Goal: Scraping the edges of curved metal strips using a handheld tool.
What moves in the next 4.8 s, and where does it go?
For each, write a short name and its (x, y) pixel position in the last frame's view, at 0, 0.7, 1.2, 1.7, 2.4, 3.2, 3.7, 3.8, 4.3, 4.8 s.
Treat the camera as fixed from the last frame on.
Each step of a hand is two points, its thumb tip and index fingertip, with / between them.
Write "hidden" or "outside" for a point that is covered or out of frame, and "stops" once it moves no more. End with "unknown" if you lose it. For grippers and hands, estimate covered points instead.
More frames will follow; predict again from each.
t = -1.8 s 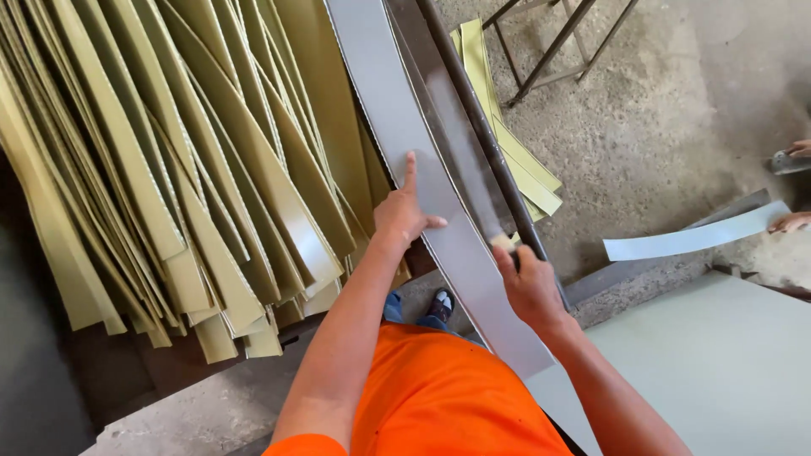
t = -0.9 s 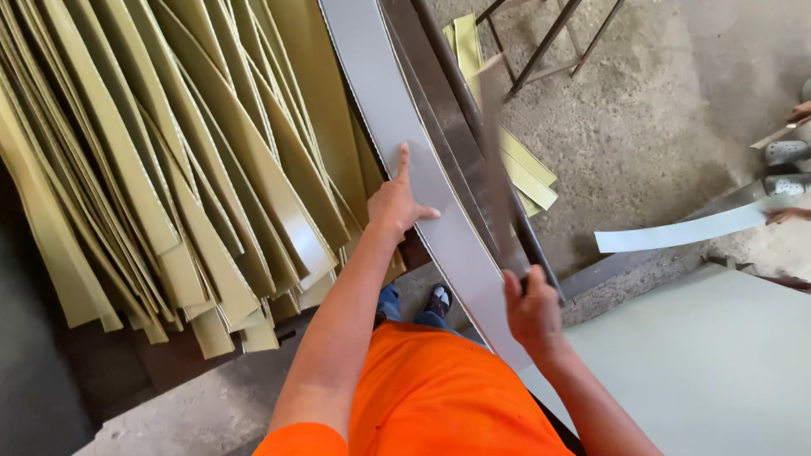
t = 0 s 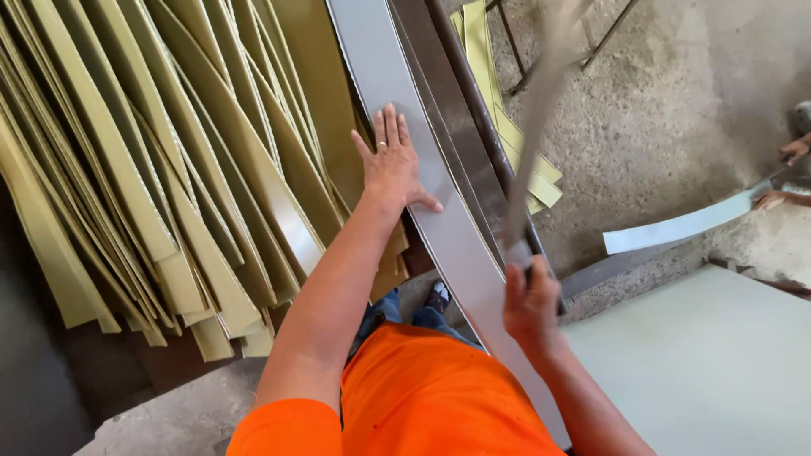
curved gray metal strip: (444, 222) (446, 219) (450, 224) (462, 236) (455, 217) (449, 215) (451, 213) (450, 216) (450, 217) (448, 208)
flat metal tool with black handle: (520, 203) (520, 196) (472, 195) (536, 122) (471, 139) (464, 138) (441, 101) (447, 82) (471, 57) (460, 86)
left hand: (436, 211)/(395, 109) (436, 214)/(396, 113) (439, 213)/(396, 109) (415, 160)/(383, 53) (418, 159)/(382, 51) (417, 137)/(389, 41) (413, 136)/(381, 31) (411, 136)/(380, 30) (413, 137)/(383, 35) (415, 133)/(386, 26)
right hand: (509, 266)/(522, 275) (512, 265)/(524, 279) (490, 254)/(509, 267) (526, 186)/(536, 212) (475, 190)/(494, 205) (469, 189)/(486, 208) (453, 131)/(474, 144) (448, 125)/(469, 142) (472, 112)/(489, 135) (464, 136)/(482, 153)

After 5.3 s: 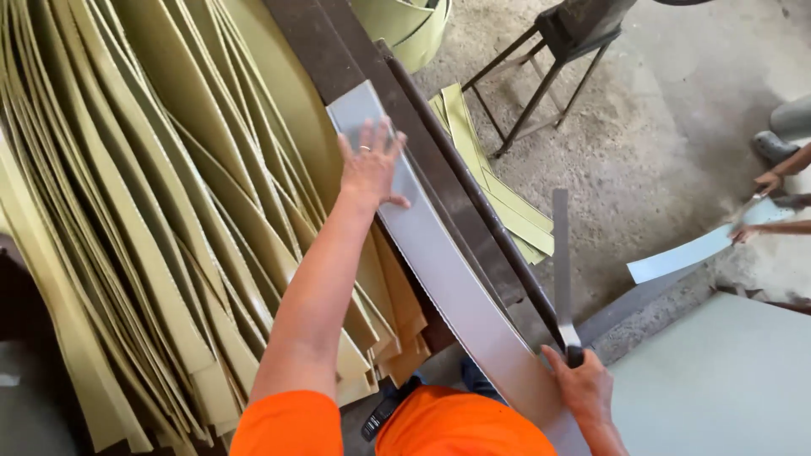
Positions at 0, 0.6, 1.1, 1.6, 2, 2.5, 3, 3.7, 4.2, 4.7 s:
curved gray metal strip: (459, 291) (482, 338) (380, 284) (357, 148) (371, 180) (371, 180) (371, 180) (363, 131) (424, 212) (468, 271)
flat metal tool with black handle: (563, 298) (601, 274) (552, 268) (516, 311) (509, 306) (462, 230) (450, 273) (493, 295) (529, 274) (543, 285)
left hand: (409, 216)/(384, 131) (420, 299)/(385, 274) (370, 414)/(351, 407) (401, 255)/(380, 251) (387, 300)/(369, 290) (407, 352)/(392, 340) (443, 326)/(435, 311) (436, 262)/(426, 234) unknown
right hand: (546, 353)/(572, 366) (599, 343)/(618, 348) (574, 322)/(578, 319) (539, 364)/(554, 363) (537, 368)/(553, 366) (489, 278)/(512, 275) (469, 308)/(480, 304) (513, 337)/(516, 344) (536, 322)/(528, 328) (547, 329)/(533, 339)

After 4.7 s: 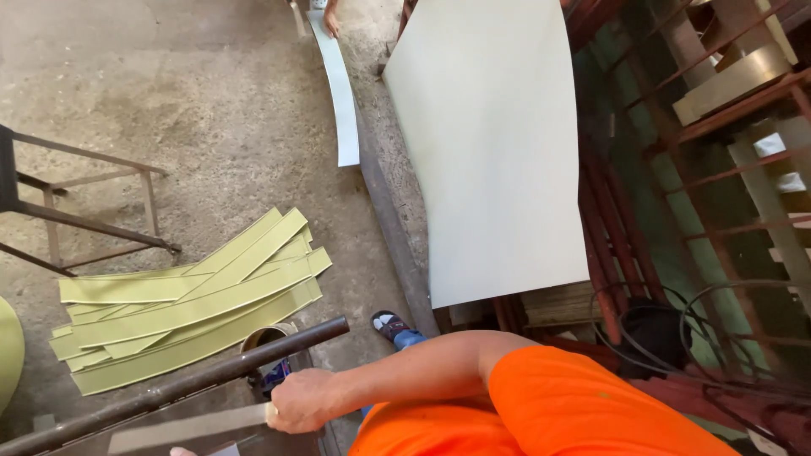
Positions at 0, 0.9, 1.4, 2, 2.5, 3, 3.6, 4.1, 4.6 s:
curved gray metal strip: (226, 451) outside outside outside outside outside outside outside outside
flat metal tool with black handle: (222, 421) (321, 399) (317, 389) (306, 393) (331, 361) (310, 399) (270, 427) (231, 396) (227, 404)
left hand: (203, 438)/(166, 446) outside outside outside outside outside outside outside outside
right hand: (274, 420)/(298, 414) (337, 380)/(356, 384) (335, 377)/(356, 380) (341, 379)/(357, 377) (352, 369)/(370, 365) (328, 381)/(347, 372) (291, 406)/(317, 391) (267, 392)/(294, 384) (253, 404)/(278, 395)

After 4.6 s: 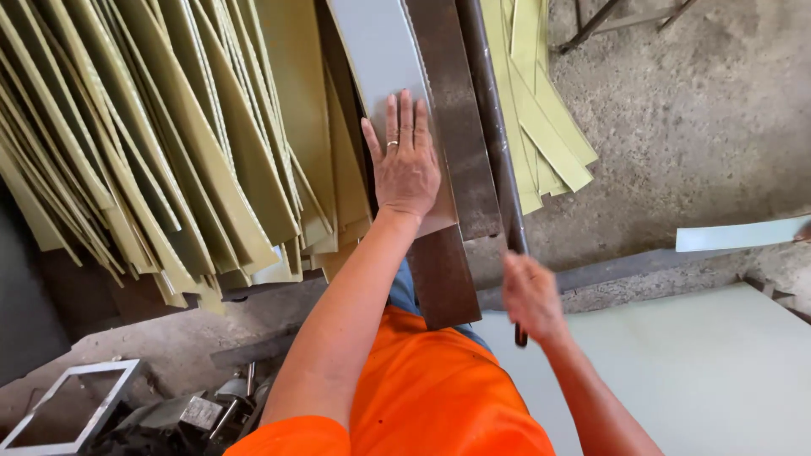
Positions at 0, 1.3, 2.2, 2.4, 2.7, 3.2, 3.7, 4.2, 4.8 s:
curved gray metal strip: (375, 28) (370, 47) (387, 60) (383, 54) stops
flat metal tool with black handle: (513, 222) (526, 272) (531, 318) (484, 320) (572, 259) (481, 244) (520, 234) (453, 223) (498, 211)
left hand: (427, 143)/(416, 102) (442, 193)/(428, 155) (431, 183)/(430, 142) (430, 179)/(422, 138) (428, 176)/(420, 134) (429, 172)/(421, 130) (426, 169)/(411, 106) (421, 199)/(404, 81) (421, 202)/(403, 83)
right hand: (511, 255)/(511, 279) (516, 326)/(515, 337) (530, 331)/(517, 355) (515, 325)/(505, 351) (535, 308)/(520, 332) (491, 278)/(489, 297) (513, 289)/(520, 291) (479, 247)/(483, 267) (495, 235)/(499, 260)

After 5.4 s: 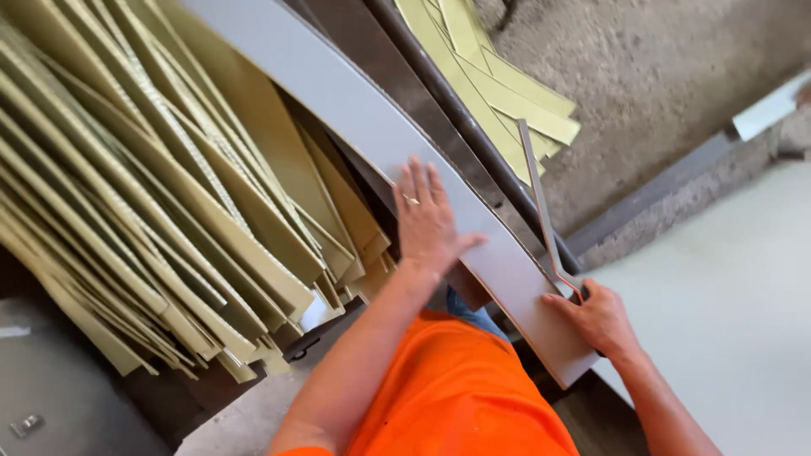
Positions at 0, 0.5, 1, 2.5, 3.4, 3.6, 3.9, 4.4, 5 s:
curved gray metal strip: (399, 152) (419, 164) (424, 169) (461, 206) (457, 205) (450, 219) (449, 199) (455, 208) (524, 309)
flat metal tool with black handle: (550, 241) (647, 236) (530, 294) (595, 198) (499, 213) (540, 177) (490, 208) (527, 199) (593, 331)
left hand: (489, 243)/(429, 163) (499, 263)/(443, 178) (496, 261)/(442, 178) (483, 236)/(434, 147) (471, 231)/(425, 145) (447, 186)/(389, 98) (447, 186)/(391, 95) (448, 194)/(398, 106) (487, 245)/(442, 153)
right hand: (545, 298)/(579, 305) (637, 310)/(623, 332) (563, 331)/(581, 349) (593, 249)/(592, 282) (534, 246)/(558, 268) (557, 222)/(566, 252) (524, 226)/(543, 249) (518, 260)/(551, 275) (590, 374)/(605, 396)

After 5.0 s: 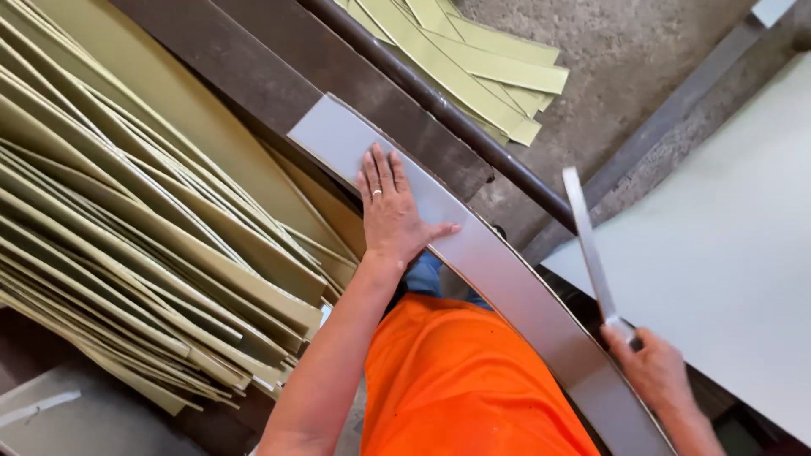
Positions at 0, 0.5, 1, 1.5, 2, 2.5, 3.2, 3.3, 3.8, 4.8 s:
curved gray metal strip: (507, 285) (508, 284) (505, 278) (504, 270) (500, 281) (496, 269) (490, 271) (494, 277) (485, 273) (483, 269)
flat metal tool with black handle: (601, 289) (611, 262) (531, 266) (515, 221) (486, 231) (483, 138) (470, 144) (465, 187) (469, 178) (538, 113)
left hand: (457, 230)/(388, 151) (460, 228)/(390, 151) (457, 230)/(385, 153) (445, 225)/(381, 152) (432, 207)/(353, 132) (430, 209)/(351, 135) (419, 201)/(341, 127) (420, 202)/(341, 126) stops
right hand: (606, 334)/(628, 353) (626, 287)/(636, 324) (559, 285)/(581, 304) (535, 266)/(560, 281) (523, 255)/(551, 269) (504, 201)/(527, 222) (497, 179)/(522, 198) (489, 200)/(517, 213) (497, 191)/(524, 212) (532, 174)/(542, 212)

